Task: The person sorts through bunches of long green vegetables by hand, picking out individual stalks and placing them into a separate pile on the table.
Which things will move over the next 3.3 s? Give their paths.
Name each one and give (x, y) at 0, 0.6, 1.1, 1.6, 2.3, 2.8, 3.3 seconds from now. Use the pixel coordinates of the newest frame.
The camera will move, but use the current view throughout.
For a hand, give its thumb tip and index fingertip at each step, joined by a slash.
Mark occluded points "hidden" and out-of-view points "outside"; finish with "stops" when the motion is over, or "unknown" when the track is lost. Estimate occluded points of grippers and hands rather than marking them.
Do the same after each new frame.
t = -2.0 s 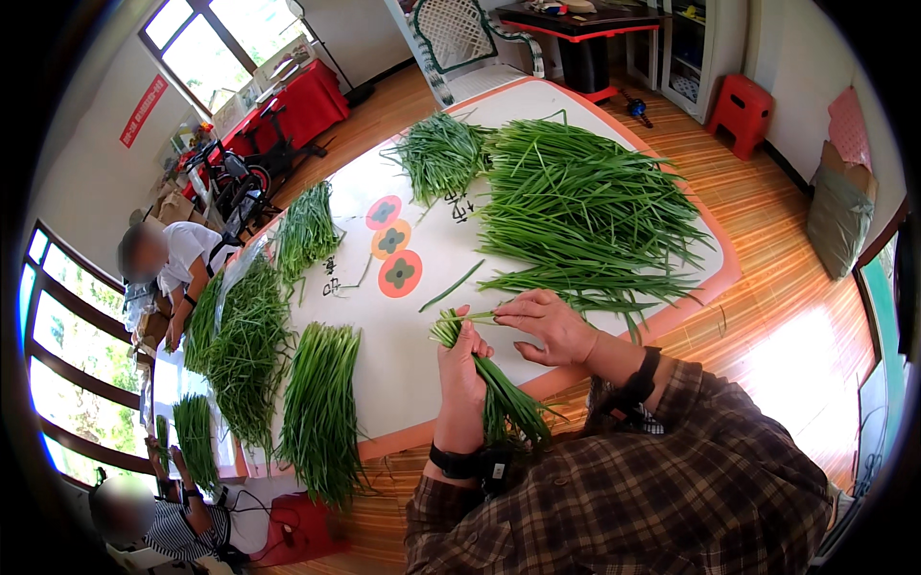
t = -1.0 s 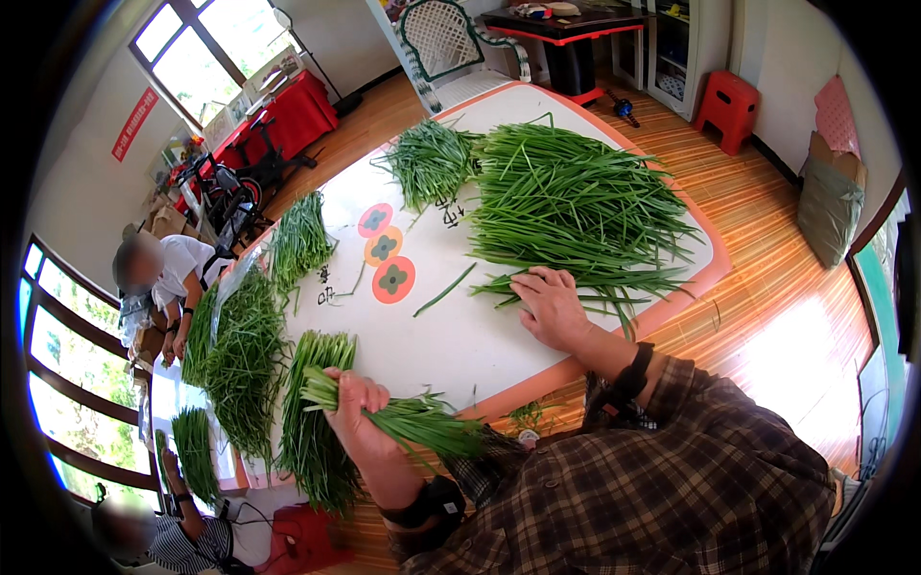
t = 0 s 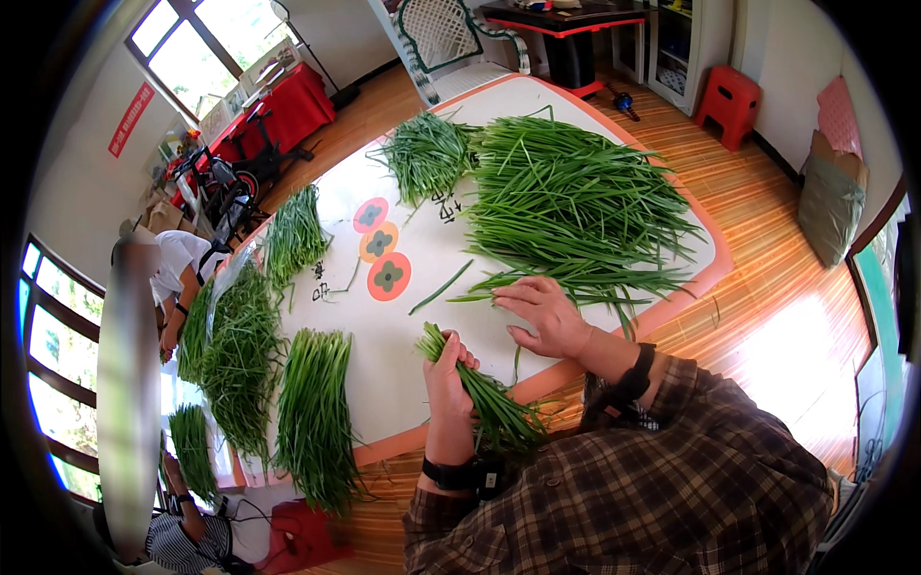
thick bunch of green chives: (476, 385) (477, 382) (394, 420) (465, 400) (481, 381) (469, 380) (366, 454)
left hand: (455, 336)/(454, 333) (446, 330)/(454, 330) (323, 387)/(339, 391) (432, 349)/(438, 362) (458, 329)/(455, 315) (423, 334)/(428, 328) (253, 441)/(260, 429)
right hand: (515, 330)/(501, 303) (512, 338)/(498, 322) (526, 309)/(516, 287) (528, 306)/(520, 287) (521, 336)/(499, 316) (517, 333)/(504, 327) (528, 303)/(515, 292)

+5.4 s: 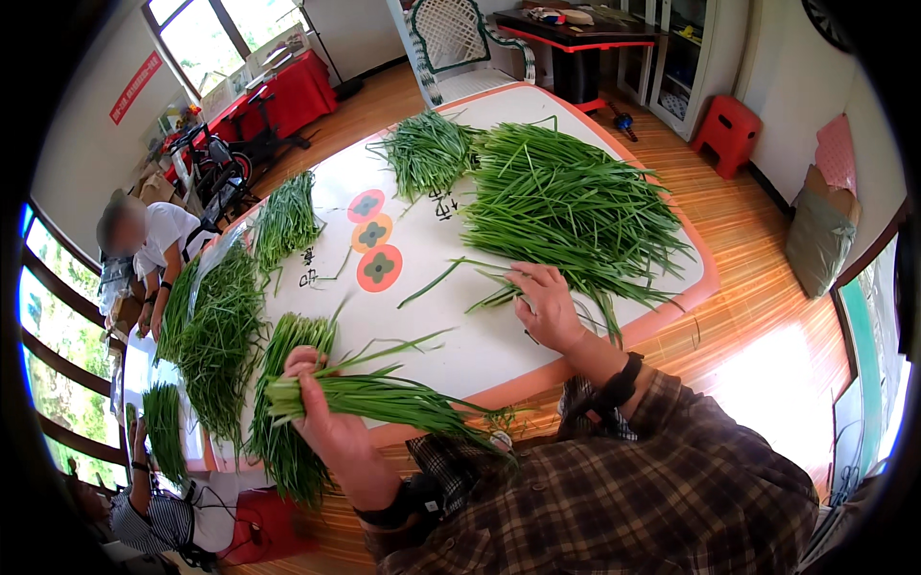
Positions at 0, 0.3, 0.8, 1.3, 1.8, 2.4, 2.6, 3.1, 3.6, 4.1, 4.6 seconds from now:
thick bunch of green chives: (367, 398) (395, 420) (455, 383) (454, 383) (459, 381) (410, 388) (361, 414) (425, 417) (460, 401) stops
single leafy chive stalk: hidden hidden hidden hidden hidden hidden (509, 291) (510, 292) (509, 263) (504, 290) (496, 318)
left hand: (300, 370)/(306, 364) (349, 381)/(350, 381) (429, 328)/(430, 337) (428, 332)/(430, 334) (435, 331)/(435, 327) (357, 352)/(369, 350) (303, 379)/(311, 381) (418, 370)/(412, 369) (441, 351)/(442, 355) (440, 349)/(440, 346) (418, 346)/(421, 352)
right hand: (522, 301)/(513, 279) (521, 307)/(514, 288) (517, 316)/(511, 289) (512, 325)/(501, 303) (489, 367)/(470, 347) (497, 358)/(483, 342) (497, 354)/(484, 339) (514, 297)/(513, 287) (515, 254)/(504, 246) (520, 271)/(507, 268) (510, 301)/(498, 304)

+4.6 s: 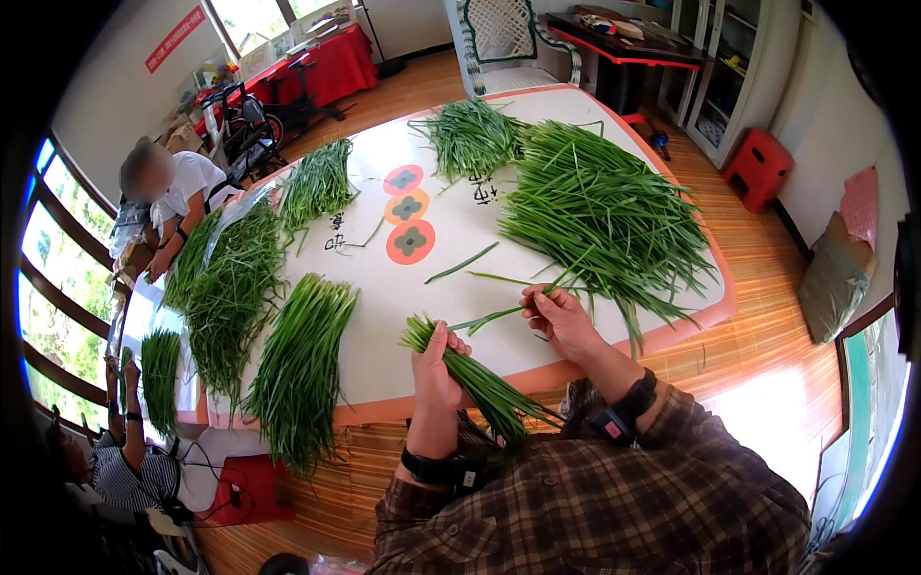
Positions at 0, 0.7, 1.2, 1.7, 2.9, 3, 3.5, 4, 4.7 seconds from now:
thick bunch of green chives: (472, 378) (439, 380) (486, 383) (487, 386) (473, 374) (478, 371) (488, 378) (428, 365) (492, 365)
single leafy chive stalk: (524, 306) (542, 300) (515, 318) (514, 321) (524, 290) (518, 296) (500, 334) (532, 301) (502, 326)
left hand: (442, 323)/(443, 329) (394, 329)/(397, 331) (503, 337)/(497, 331) (505, 338)/(500, 331) (457, 325)/(446, 320) (463, 324)/(451, 317) (493, 334)/(488, 320) (380, 319)/(385, 316) (478, 312)/(473, 304)
right hand: (538, 292)/(525, 293) (545, 286)/(537, 292) (514, 324)/(507, 318) (512, 329)/(507, 321) (510, 301)/(516, 305) (506, 304)/(514, 312) (496, 343)/(504, 335) (523, 308)/(522, 316) (508, 332)/(503, 337)

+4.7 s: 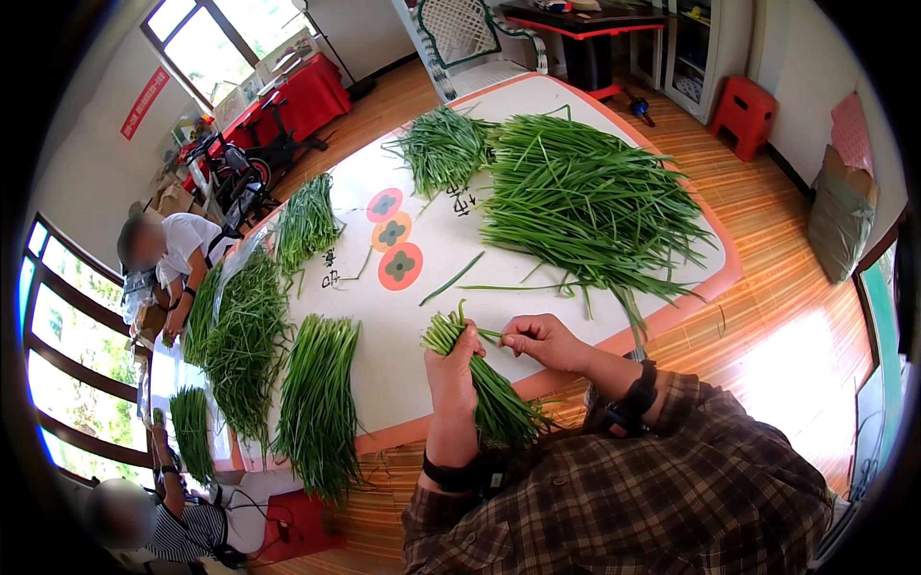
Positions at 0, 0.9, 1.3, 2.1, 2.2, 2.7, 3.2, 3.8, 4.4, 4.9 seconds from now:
thick bunch of green chives: (486, 381) (275, 477) (218, 445) (296, 401) stops
thin bunch of green chives: hidden hidden hidden hidden hidden (505, 286) (492, 318) (490, 354) (490, 361) (490, 349)
left hand: (471, 327)/(466, 319) (228, 443)/(228, 439) (232, 365)/(221, 353) (378, 321)/(349, 293) (439, 328)/(423, 299) (486, 314)/(496, 313) (461, 310)/(475, 304) (459, 314)/(469, 322) (449, 317)/(466, 323) (453, 315)/(466, 292)
right hand: (506, 340)/(502, 345) (511, 346)/(512, 347) (513, 348)/(514, 349) (508, 353)/(510, 351) (510, 352)/(511, 351) (534, 287)/(537, 281) (513, 320)/(517, 314) (571, 240)/(566, 233) (561, 262)/(550, 246) (533, 326)/(517, 305)

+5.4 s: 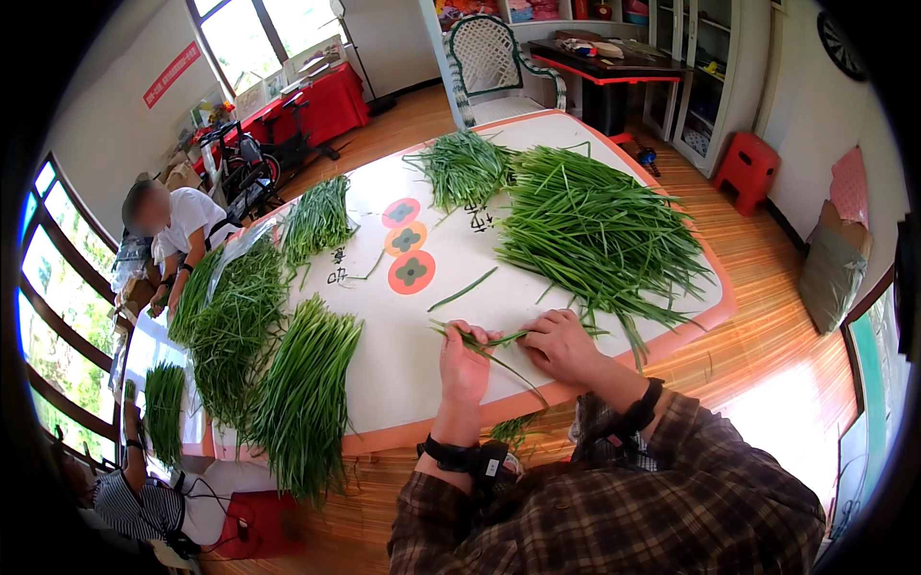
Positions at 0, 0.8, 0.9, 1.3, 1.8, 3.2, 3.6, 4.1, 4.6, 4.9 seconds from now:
thin bunch of green chives: (485, 351) (494, 378) (495, 379) (492, 365) (491, 370) (496, 377) (496, 371) (489, 378) stops
left hand: (447, 326)/(466, 331) (450, 324)/(462, 350) (451, 323)/(466, 345) (459, 322)/(473, 303) (456, 325)/(472, 336) (461, 324)/(478, 319) (462, 325)/(479, 317) (448, 326)/(462, 338) (466, 327)/(477, 341) (462, 326)/(477, 330)
right hand: (534, 350)/(525, 340) (570, 274)/(565, 256) (571, 273)/(566, 254) (539, 336)/(532, 312) (523, 364)/(515, 349) (569, 329)/(565, 301) (528, 385)/(517, 357) (571, 329)/(567, 309) (556, 276)/(551, 255) (547, 302)/(539, 278)

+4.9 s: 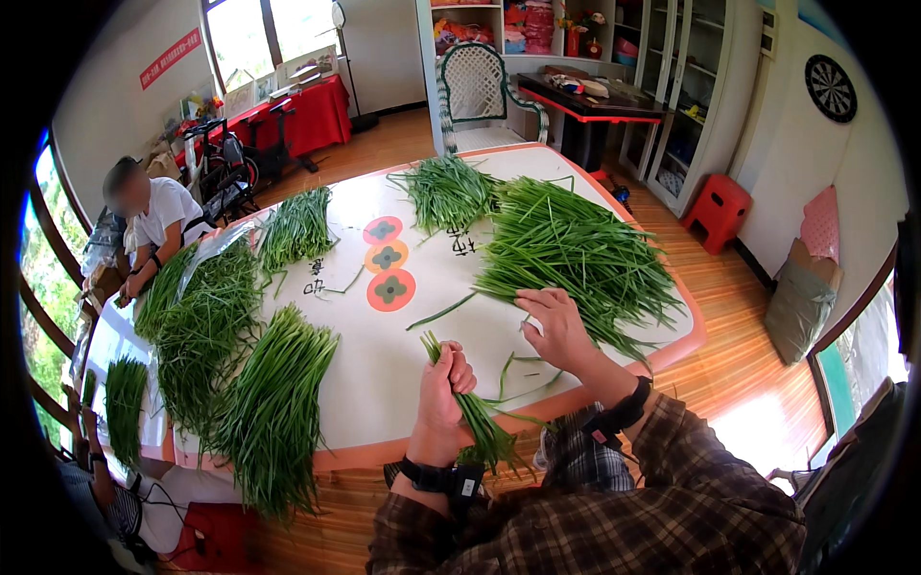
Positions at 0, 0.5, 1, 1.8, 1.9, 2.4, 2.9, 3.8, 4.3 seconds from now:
right hand: (528, 327)/(521, 303) (497, 388)/(484, 365) (513, 394)/(500, 377) (548, 324)/(543, 307) (540, 310)/(536, 293) (531, 337)/(528, 313) (552, 290)/(547, 269) (494, 405)/(480, 379) (515, 383)/(507, 363)

